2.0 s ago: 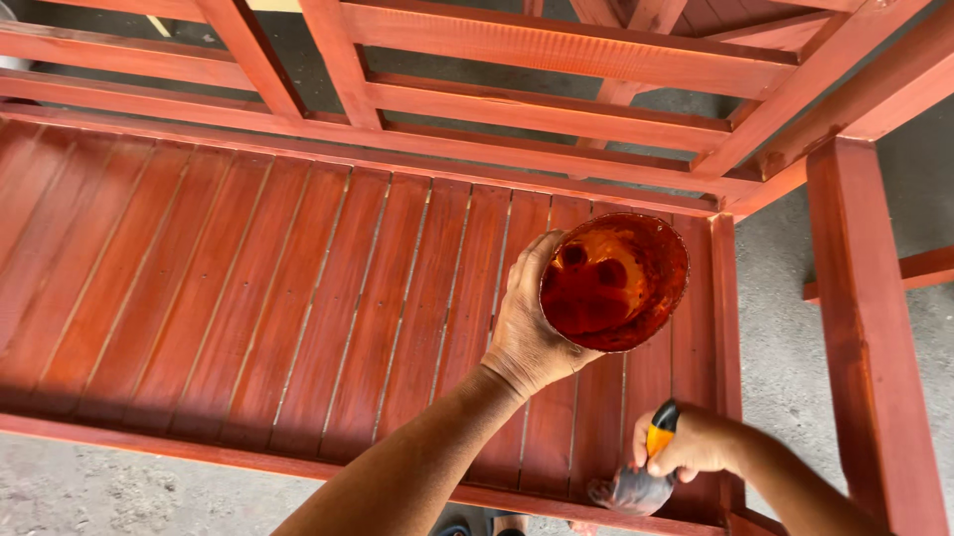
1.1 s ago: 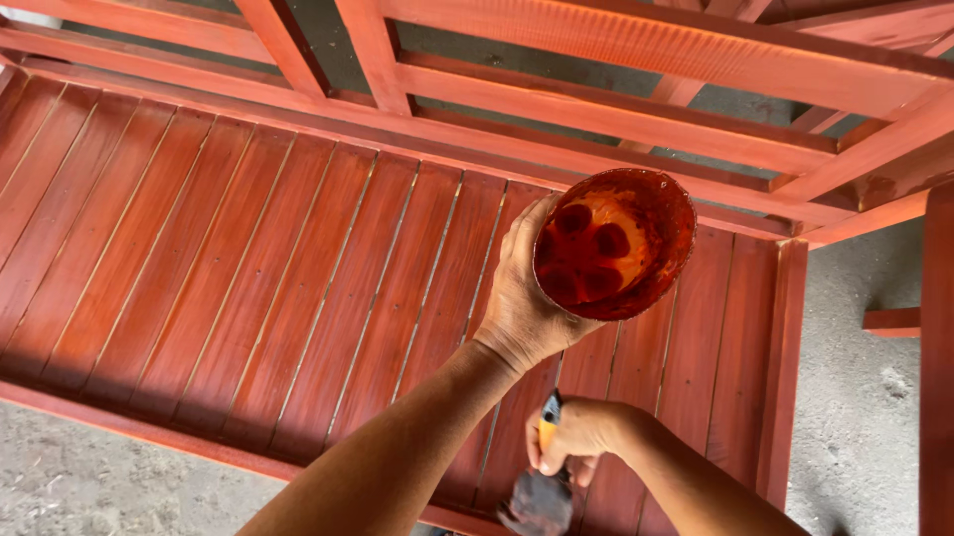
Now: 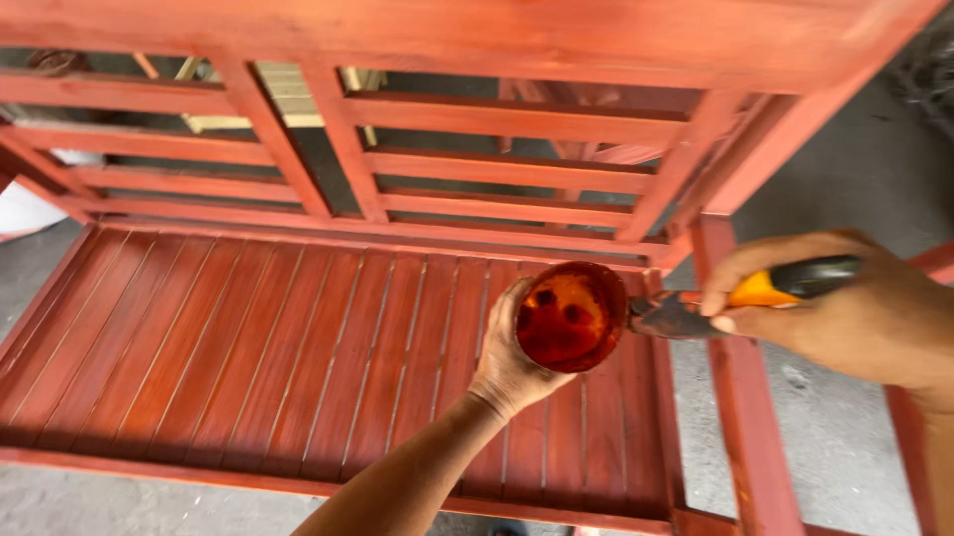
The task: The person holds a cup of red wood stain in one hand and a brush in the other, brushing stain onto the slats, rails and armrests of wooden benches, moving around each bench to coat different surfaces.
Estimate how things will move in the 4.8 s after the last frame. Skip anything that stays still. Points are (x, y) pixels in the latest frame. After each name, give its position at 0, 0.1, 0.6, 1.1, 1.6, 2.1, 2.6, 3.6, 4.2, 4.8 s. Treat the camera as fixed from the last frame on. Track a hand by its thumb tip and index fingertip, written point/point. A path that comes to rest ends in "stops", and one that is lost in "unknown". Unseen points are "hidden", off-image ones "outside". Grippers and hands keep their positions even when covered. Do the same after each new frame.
cut plastic cup of red stain: (571, 317) (588, 320) (826, 382) outside outside outside outside outside outside (858, 26)
paintbrush with yellow and black handle: (733, 296) (786, 313) outside outside outside outside outside outside outside outside
left hand: (588, 363)/(536, 280) (606, 365)/(551, 275) (839, 429)/(801, 311) outside outside outside outside outside outside (877, 70)/(827, 10)
right hand: (740, 334)/(741, 323) (787, 339)/(781, 328) outside outside outside outside outside outside outside outside

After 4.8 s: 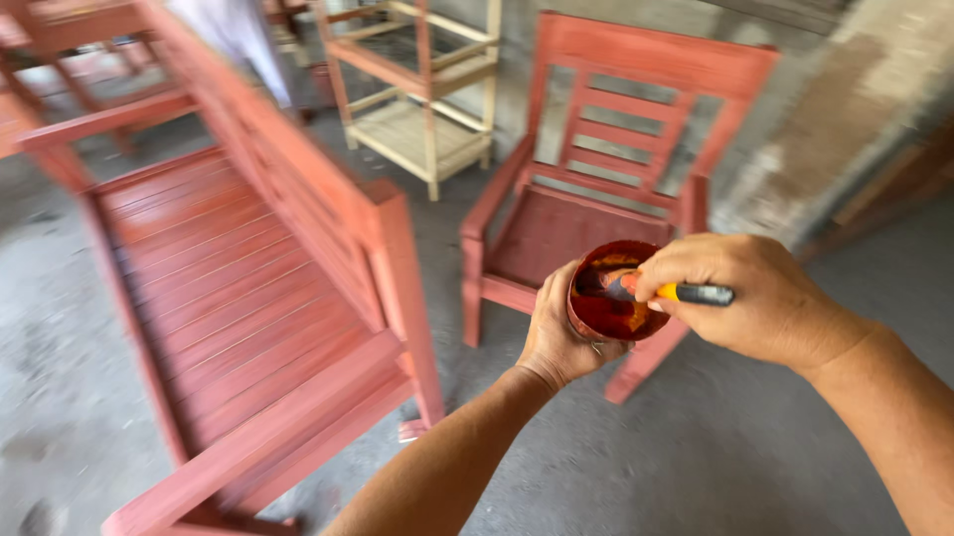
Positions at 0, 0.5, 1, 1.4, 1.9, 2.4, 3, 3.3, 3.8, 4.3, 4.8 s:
cut plastic cup of red stain: (619, 293) (452, 294) (319, 330) (278, 377) (222, 396) (289, 398) (320, 373) (319, 361) (329, 354) (278, 370) (162, 406)
paintbrush with yellow and black handle: (657, 289) (457, 295) (312, 320) (289, 379) (246, 405) (326, 407) (350, 354) (357, 312) (397, 277) (420, 294) (319, 421)
left hand: (629, 346)/(588, 260) (469, 340)/(426, 267) (353, 369)/(284, 314) (323, 411)/(235, 369) (282, 428)/(169, 397) (336, 428)/(245, 395) (369, 402)/(287, 361) (358, 401)/(282, 350) (356, 390)/(282, 328) (317, 398)/(237, 361) (202, 441)/(104, 400)
right hand: (658, 302)/(641, 289) (457, 308)/(447, 295) (318, 328)/(288, 325) (295, 384)/(270, 385) (244, 417)/(217, 422) (327, 410)/(300, 417) (355, 374)/(335, 372) (353, 331)/(346, 325) (404, 276)/(397, 267) (444, 279)/(436, 283) (313, 415)/(317, 411)

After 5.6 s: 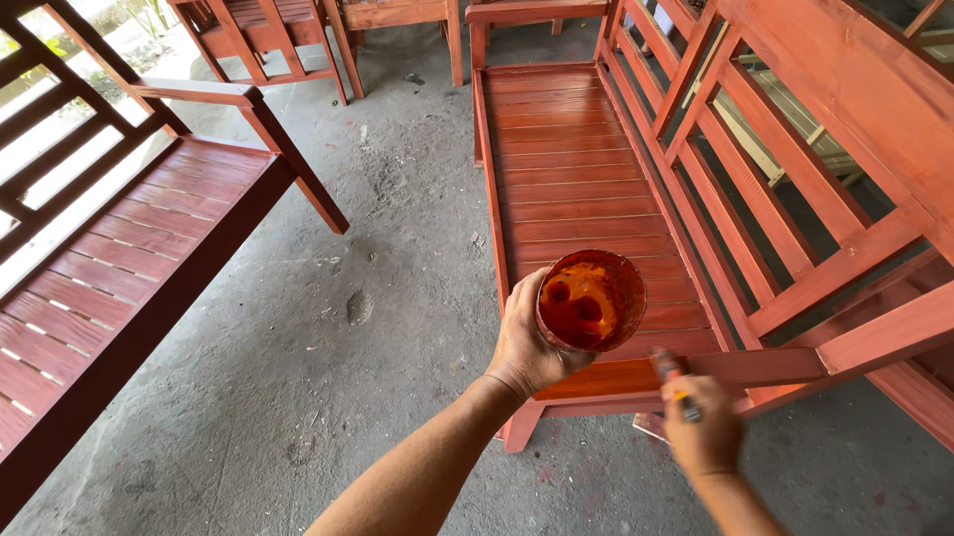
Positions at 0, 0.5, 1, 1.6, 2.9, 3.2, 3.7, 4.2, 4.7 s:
cut plastic cup of red stain: (590, 302) (626, 300) (684, 304) (753, 290) (772, 261) (733, 271) (738, 279) (692, 279) (593, 287)
paintbrush with yellow and black handle: (677, 387) (628, 415) (765, 398) (854, 355) (928, 348) (842, 381) (835, 376) (760, 389) (605, 401)
left hand: (597, 352)/(561, 268) (634, 353)/(594, 265) (691, 353)/(648, 272) (754, 344)/(716, 253) (767, 324)/(729, 223) (739, 323)/(701, 234) (739, 330)/(702, 244) (696, 329)/(657, 246) (600, 342)/(559, 257)
right hand: (673, 393)/(673, 388) (621, 432)/(618, 420) (758, 409)/(759, 403) (855, 369)/(852, 361) (916, 360)/(924, 357) (835, 387)/(839, 385) (822, 384)/(826, 381) (751, 393)/(756, 392) (596, 406)/(602, 404)

